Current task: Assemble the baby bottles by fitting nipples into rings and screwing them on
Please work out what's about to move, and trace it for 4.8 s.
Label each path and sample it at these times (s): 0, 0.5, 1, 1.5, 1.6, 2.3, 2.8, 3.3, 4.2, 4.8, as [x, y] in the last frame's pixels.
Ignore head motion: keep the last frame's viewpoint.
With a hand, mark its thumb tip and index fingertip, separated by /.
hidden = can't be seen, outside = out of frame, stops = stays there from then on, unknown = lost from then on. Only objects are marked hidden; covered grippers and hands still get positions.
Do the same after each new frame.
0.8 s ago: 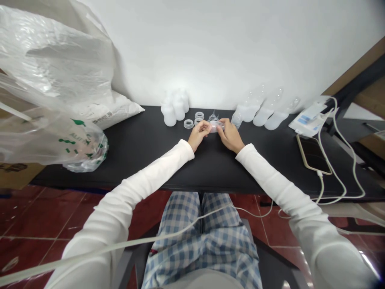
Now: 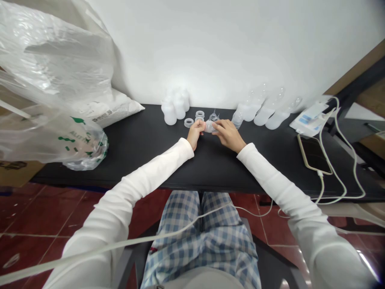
left hand: [206, 124]/[201, 128] [218, 126]/[212, 129] [210, 124]/[203, 128] [207, 123]/[202, 128] [207, 124]/[203, 127] [209, 126]/[203, 128] [209, 120]/[202, 128] [210, 125]/[207, 128] [214, 121]/[207, 128] [206, 124]/[202, 128]
right hand: [213, 132]/[209, 126] [221, 122]/[221, 127] [213, 126]/[219, 129] [217, 130]/[210, 129] [215, 132]/[211, 128] [210, 133]/[212, 124] [212, 133]/[209, 126] [211, 129]/[214, 126] [213, 130]/[212, 124] [212, 132]/[208, 126]

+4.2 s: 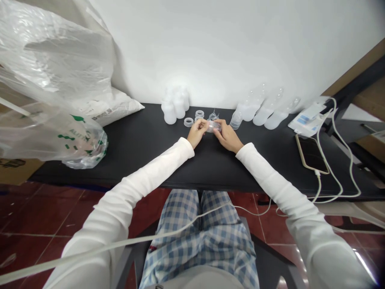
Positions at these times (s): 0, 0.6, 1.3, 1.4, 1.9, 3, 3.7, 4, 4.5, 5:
clear dome cap: [216, 126] [212, 127] [213, 129] [213, 129] [212, 127] [250, 110] [241, 111] stops
left hand: [214, 121]/[207, 128] [206, 123]/[201, 127] [208, 120]/[201, 129] [207, 120]/[201, 128] [204, 120]/[201, 127] [204, 121]/[200, 127] [204, 120]/[202, 126] [208, 120]/[206, 126] [217, 130]/[212, 121] [210, 117]/[208, 129]
right hand: [212, 129]/[212, 124] [212, 131]/[208, 126] [210, 131]/[212, 127] [210, 130]/[213, 130] [214, 131]/[209, 125] [251, 113]/[247, 106] [240, 117]/[234, 107] [216, 129]/[213, 122] [215, 133]/[216, 126] [209, 131]/[212, 131]

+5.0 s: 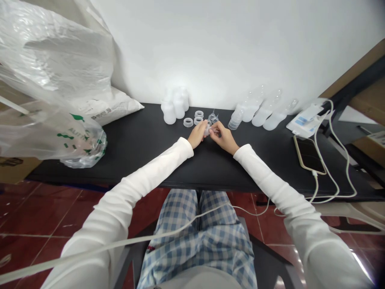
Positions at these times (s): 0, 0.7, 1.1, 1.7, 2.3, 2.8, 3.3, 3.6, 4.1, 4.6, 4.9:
translucent screw ring: [206, 130] [198, 123] [205, 126] [203, 128] [198, 126] [195, 123] [195, 123] hidden hidden hidden hidden
clear silicone nipple: [210, 131] [209, 129] [217, 125] stops
frosted baby bottle body: [272, 121] [272, 121] [272, 121] [272, 121] [272, 121] [274, 120] [284, 111] [219, 118] [207, 125] [202, 122] [201, 120]
clear dome cap: [292, 104] [292, 104] [292, 104] [292, 104] [292, 104] [296, 106] [308, 108] [245, 120] [229, 129] [224, 124] [225, 123]
translucent screw ring: [285, 112] [285, 112] [285, 112] hidden hidden [286, 111] [297, 110] [235, 120] [222, 129] [216, 123] [215, 120]
left hand: [209, 117]/[207, 129] [196, 111]/[200, 123] [208, 123]/[203, 123] [205, 132]/[203, 126] [197, 129]/[198, 124] [196, 129]/[199, 118] [210, 134]/[213, 117] [214, 131]/[209, 115] [208, 122]/[202, 120] unknown
right hand: [208, 131]/[211, 131] [212, 133]/[206, 130] [218, 127]/[216, 123] [256, 111]/[254, 107] [279, 111]/[286, 100] [278, 113]/[285, 103] [278, 104]/[309, 95] [233, 115]/[245, 117] [228, 117]/[227, 129] [217, 128]/[220, 120] [225, 126]/[217, 124]

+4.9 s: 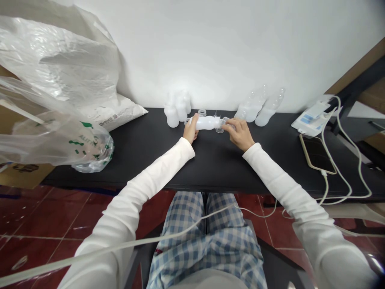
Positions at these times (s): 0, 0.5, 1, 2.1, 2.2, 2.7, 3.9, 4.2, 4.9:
frosted baby bottle body: [203, 123] [201, 119] [194, 116] [198, 117] [198, 117] [204, 120] [207, 125] stops
clear dome cap: [227, 124] [233, 119] [248, 110] [240, 111] stops
translucent screw ring: [217, 122] [213, 115] [203, 107] [211, 108] [211, 108] [218, 114] [220, 127] [220, 128] [219, 130]
clear silicone nipple: hidden [220, 113] [207, 101] [217, 103] [217, 103] [225, 112] [226, 128] [226, 129] [225, 132]
left hand: [198, 110]/[198, 123] [192, 110]/[197, 122] [186, 111]/[196, 117] [190, 111]/[200, 118] [190, 111]/[200, 119] [197, 112]/[202, 120] [202, 117]/[202, 121] [202, 116]/[201, 122] unknown
right hand: [228, 127]/[220, 125] [228, 124]/[230, 113] [240, 116]/[253, 102] [231, 122]/[243, 99] [231, 122]/[244, 99] [235, 119]/[244, 104] [217, 134]/[221, 127] [218, 134]/[221, 127] [217, 136]/[217, 130]

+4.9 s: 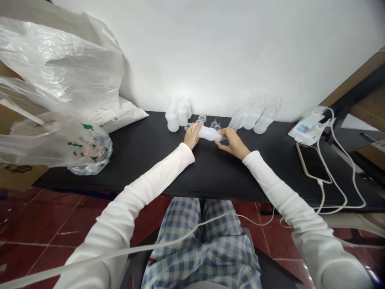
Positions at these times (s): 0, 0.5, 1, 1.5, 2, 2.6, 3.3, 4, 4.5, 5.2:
frosted baby bottle body: [206, 132] [207, 132] [206, 131] [184, 122] [154, 114] [162, 114] [165, 113] stops
translucent screw ring: [219, 136] [221, 135] [222, 136] [232, 130] [227, 129] [220, 130] [218, 132] [212, 131] [210, 135] [209, 136]
clear silicone nipple: [224, 138] [226, 137] [227, 137] [236, 133] [232, 131] [223, 132] [221, 133] [213, 132] [212, 135] [211, 136]
right hand: [216, 142]/[217, 135] [218, 138]/[220, 130] [221, 139]/[219, 135] [229, 133]/[231, 128] [222, 134]/[228, 124] [218, 136]/[220, 124] [218, 136]/[218, 132] [213, 130]/[212, 136] [209, 134]/[212, 139] [208, 139]/[213, 142]

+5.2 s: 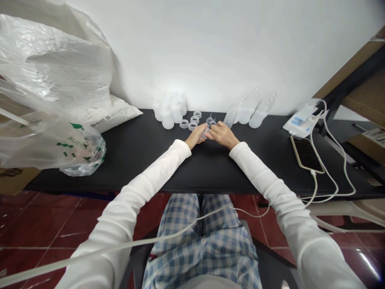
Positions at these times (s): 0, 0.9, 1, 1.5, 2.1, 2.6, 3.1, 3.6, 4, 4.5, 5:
translucent screw ring: [205, 132] [200, 131] [184, 124] [187, 124] [188, 124] [188, 124] [184, 118] [188, 116] stops
clear silicone nipple: [206, 132] [206, 133] [215, 129] [208, 126] [210, 127] [213, 129] [215, 129] [216, 130] stops
left hand: [207, 123]/[205, 131] [201, 121]/[197, 131] [192, 116]/[190, 128] [186, 114]/[191, 122] [188, 114]/[192, 123] [188, 114]/[193, 124] [189, 120]/[183, 113] [193, 117]/[189, 112] [191, 119]/[190, 117] [195, 121]/[193, 115] [200, 130]/[202, 121]
right hand: [203, 135]/[209, 138] [206, 137]/[208, 136] [212, 132]/[213, 129] [209, 130]/[206, 125] [213, 135]/[204, 129] [212, 133]/[209, 130] [211, 132]/[208, 124] [211, 130]/[208, 123] [224, 121]/[219, 116] [262, 111]/[269, 97] [260, 110]/[271, 98]

